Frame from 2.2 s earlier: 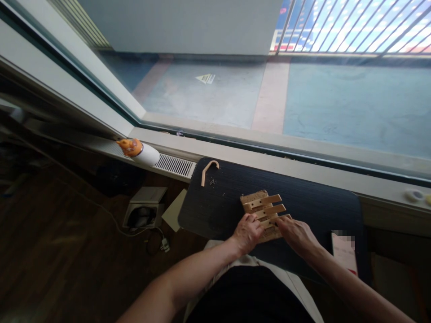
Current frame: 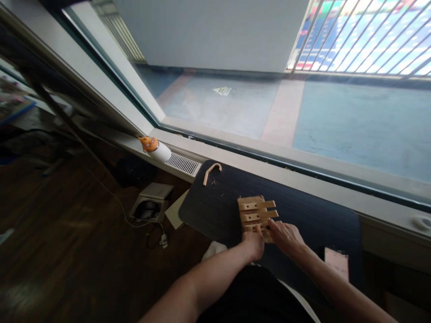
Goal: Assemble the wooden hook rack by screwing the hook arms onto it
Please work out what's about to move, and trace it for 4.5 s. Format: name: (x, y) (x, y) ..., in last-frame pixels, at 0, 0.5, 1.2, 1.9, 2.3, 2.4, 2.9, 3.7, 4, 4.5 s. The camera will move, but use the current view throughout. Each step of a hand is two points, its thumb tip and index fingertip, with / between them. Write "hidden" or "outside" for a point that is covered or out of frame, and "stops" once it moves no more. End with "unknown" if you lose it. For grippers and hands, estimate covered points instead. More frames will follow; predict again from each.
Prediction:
left hand: (259, 251)/(260, 227) (263, 230)/(262, 225) (258, 226)/(257, 224) stops
right hand: (275, 228)/(270, 228) (275, 229)/(269, 231) (272, 230)/(267, 232) (266, 234)/(267, 227) (272, 229)/(265, 230) stops

